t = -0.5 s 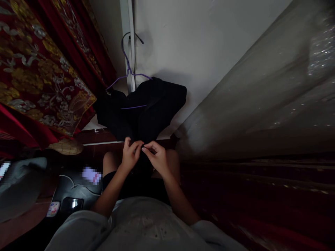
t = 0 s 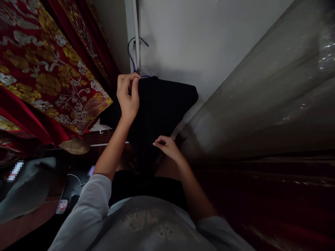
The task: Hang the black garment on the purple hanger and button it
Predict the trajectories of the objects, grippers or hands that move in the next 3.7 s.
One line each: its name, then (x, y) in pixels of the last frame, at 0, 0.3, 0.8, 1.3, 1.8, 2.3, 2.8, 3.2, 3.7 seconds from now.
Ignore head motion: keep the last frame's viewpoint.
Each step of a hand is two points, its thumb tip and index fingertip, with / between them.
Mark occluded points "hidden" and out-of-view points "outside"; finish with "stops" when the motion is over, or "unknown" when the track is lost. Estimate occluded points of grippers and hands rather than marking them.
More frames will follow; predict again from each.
black garment: (151, 114) (149, 120) (143, 118) (146, 118) (151, 115) (146, 126) (130, 146) (136, 162) (141, 136)
left hand: (138, 81)/(139, 81) (143, 91)/(143, 91) (133, 101)/(136, 101) (137, 102)/(139, 101) (145, 130)/(146, 127) (116, 88)/(117, 91) (116, 134)/(117, 136) (135, 143)/(140, 139) (129, 152)/(120, 154)
right hand: (152, 143)/(155, 144) (150, 103)/(148, 96) (135, 96)/(139, 102) (141, 99)/(144, 105) (219, 70)/(202, 82) (186, 123)/(186, 128) (138, 136)/(137, 137) (133, 144)/(128, 134) (152, 107)/(150, 95)

